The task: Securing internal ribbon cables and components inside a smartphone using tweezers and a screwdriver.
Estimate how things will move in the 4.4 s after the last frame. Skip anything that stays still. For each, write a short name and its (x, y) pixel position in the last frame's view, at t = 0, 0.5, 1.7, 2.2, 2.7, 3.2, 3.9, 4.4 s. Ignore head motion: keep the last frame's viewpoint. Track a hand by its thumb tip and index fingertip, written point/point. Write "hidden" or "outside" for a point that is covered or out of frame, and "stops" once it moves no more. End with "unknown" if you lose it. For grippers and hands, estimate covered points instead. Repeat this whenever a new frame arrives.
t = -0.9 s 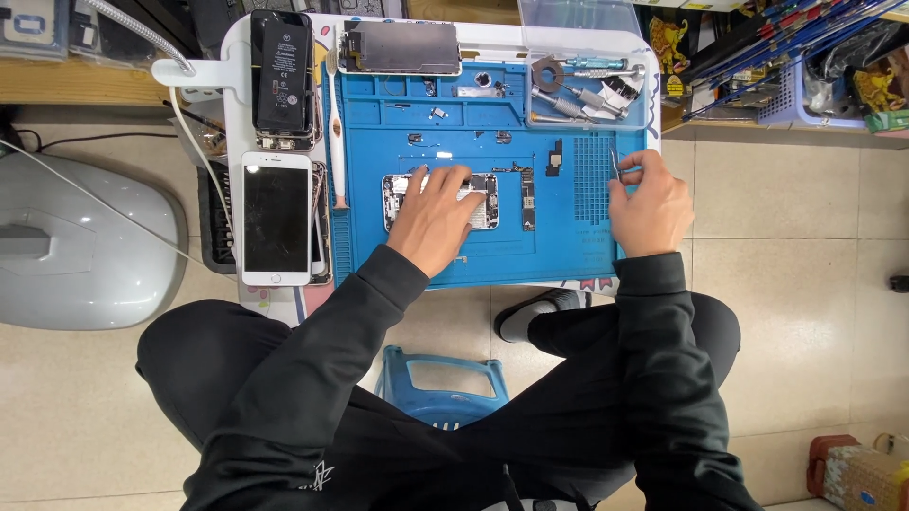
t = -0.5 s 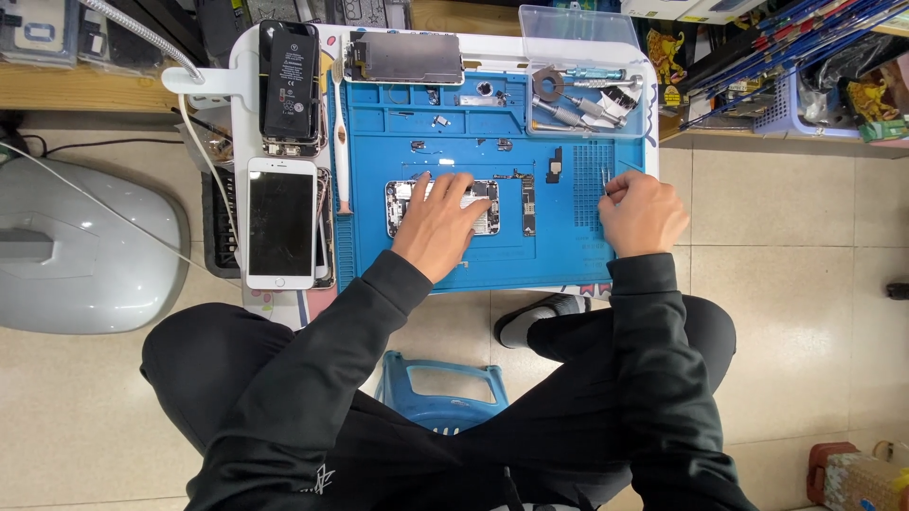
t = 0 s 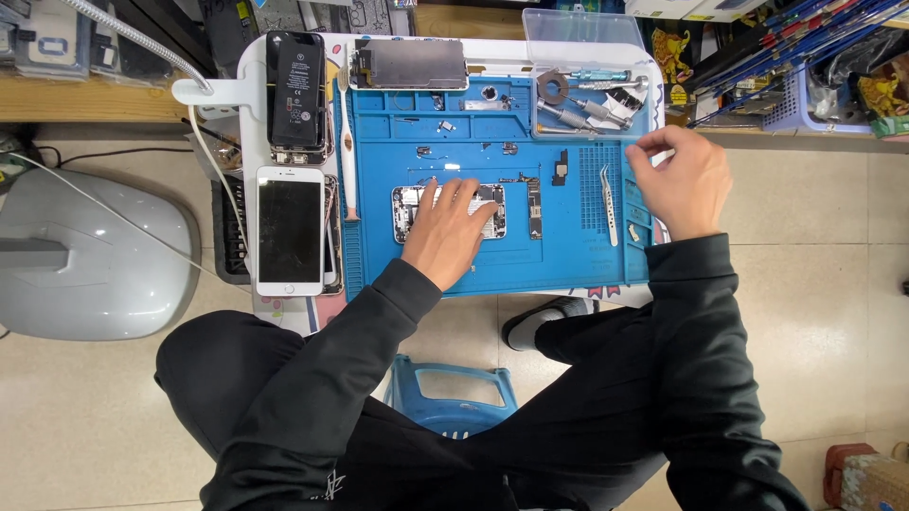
gray precision screwdriver: (599, 112) (598, 111) (576, 185) (546, 211) (537, 209) (537, 207) (543, 196) (540, 198)
left hand: (478, 233)/(488, 210) (481, 233)/(492, 204) (480, 235)/(479, 215) (482, 234)/(482, 214) (485, 233)/(488, 209) (485, 233)/(490, 204) (486, 234)/(484, 198) (466, 211)/(463, 196)
right hand: (638, 151)/(639, 148) (599, 113)/(606, 106) (562, 189)/(566, 182) (528, 214)/(527, 209) (523, 212)/(519, 211) (522, 212)/(519, 210) (524, 204)/(527, 194) (522, 206)/(524, 195)

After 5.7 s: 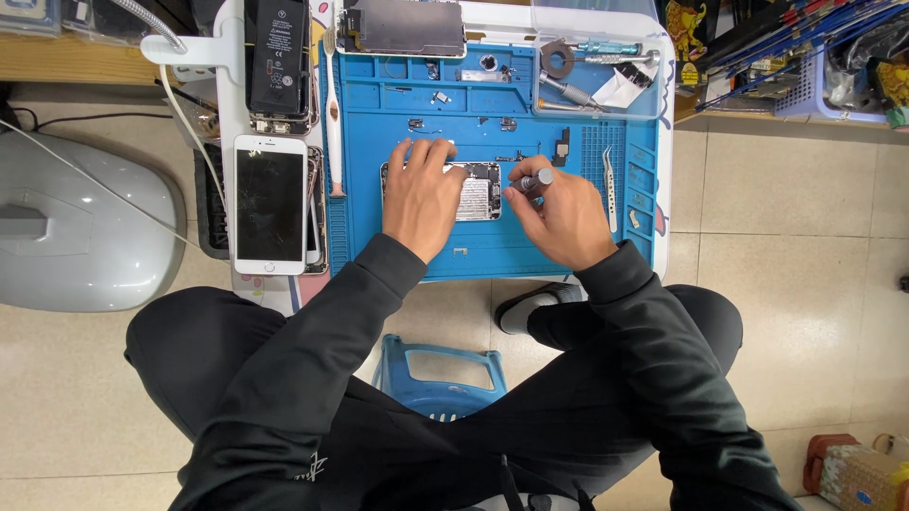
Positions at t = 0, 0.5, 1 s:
left hand: (456, 183)/(458, 178) (456, 184)/(463, 179) (486, 221)/(483, 194)

